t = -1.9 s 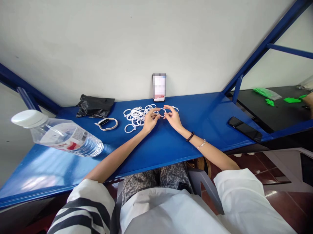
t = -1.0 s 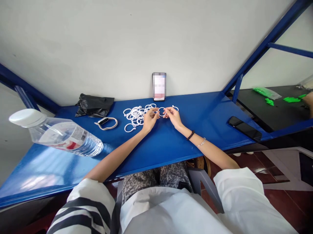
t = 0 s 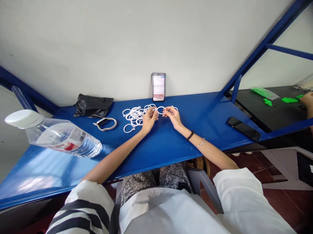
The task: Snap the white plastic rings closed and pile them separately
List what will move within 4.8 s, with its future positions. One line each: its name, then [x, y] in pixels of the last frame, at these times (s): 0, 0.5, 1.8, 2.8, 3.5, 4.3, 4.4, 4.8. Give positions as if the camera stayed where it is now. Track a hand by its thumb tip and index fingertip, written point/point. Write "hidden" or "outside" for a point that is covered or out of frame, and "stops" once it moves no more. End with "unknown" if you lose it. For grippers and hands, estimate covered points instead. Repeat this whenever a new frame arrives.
left hand: [158, 110]/[157, 108] [160, 111]/[157, 109] [161, 113]/[159, 112] [159, 112]/[160, 110] [159, 112]/[159, 113] [158, 111]/[157, 114] stops
right hand: [163, 110]/[164, 110] [163, 113]/[164, 114] [164, 116]/[165, 108] [162, 118]/[165, 111] [160, 119]/[164, 112] [159, 119]/[159, 111] stops

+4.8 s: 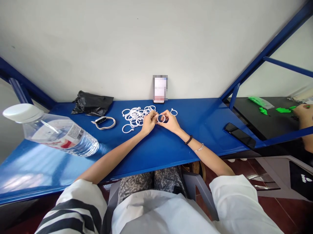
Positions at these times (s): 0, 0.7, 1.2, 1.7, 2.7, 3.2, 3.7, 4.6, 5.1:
left hand: [159, 115]/[158, 117] [160, 115]/[156, 118] [159, 115]/[156, 119] [162, 115]/[160, 118] [165, 122]/[164, 122] [167, 123]/[166, 126] [159, 113]/[159, 117] [160, 114]/[159, 115] [166, 118]/[161, 115]
right hand: [157, 123]/[161, 117] [157, 123]/[160, 117] [157, 122]/[160, 117] [160, 119]/[162, 114] [167, 121]/[166, 124] [167, 119]/[168, 122] [164, 113]/[160, 117] [162, 113]/[161, 114] [163, 112]/[163, 114]

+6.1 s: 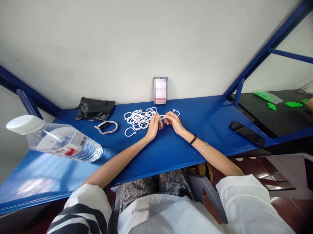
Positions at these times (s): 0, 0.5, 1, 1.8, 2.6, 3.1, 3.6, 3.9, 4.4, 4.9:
left hand: [160, 115]/[161, 119] [162, 115]/[160, 121] [158, 112]/[160, 123] [164, 116]/[163, 114] [166, 119]/[161, 111] stops

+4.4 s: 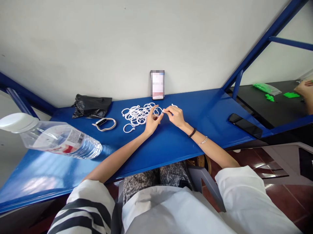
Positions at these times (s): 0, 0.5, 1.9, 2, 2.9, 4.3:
left hand: [165, 114]/[159, 106] [165, 113]/[158, 105] [158, 109]/[160, 119] [157, 108]/[159, 120] [159, 109]/[162, 117] [164, 113]/[163, 110]

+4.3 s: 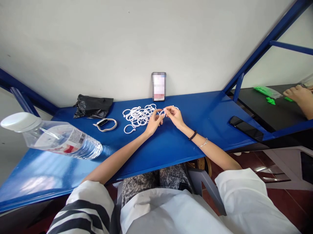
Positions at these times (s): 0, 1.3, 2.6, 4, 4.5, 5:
left hand: [164, 114]/[163, 112] [164, 117]/[160, 110] [167, 117]/[160, 114] [161, 112]/[163, 122] [163, 114]/[163, 120] [163, 114]/[161, 123]

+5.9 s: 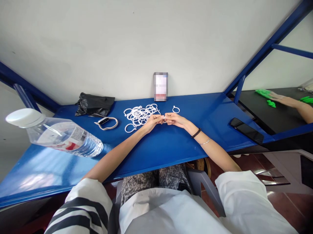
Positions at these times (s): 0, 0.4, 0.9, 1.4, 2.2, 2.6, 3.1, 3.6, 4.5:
right hand: [164, 117]/[170, 119] [164, 118]/[170, 119] [164, 117]/[169, 119] [164, 114]/[167, 118] [164, 115]/[164, 116] [164, 115]/[165, 117] [164, 117]/[166, 120] [164, 120]/[168, 122] [165, 121]/[169, 122]

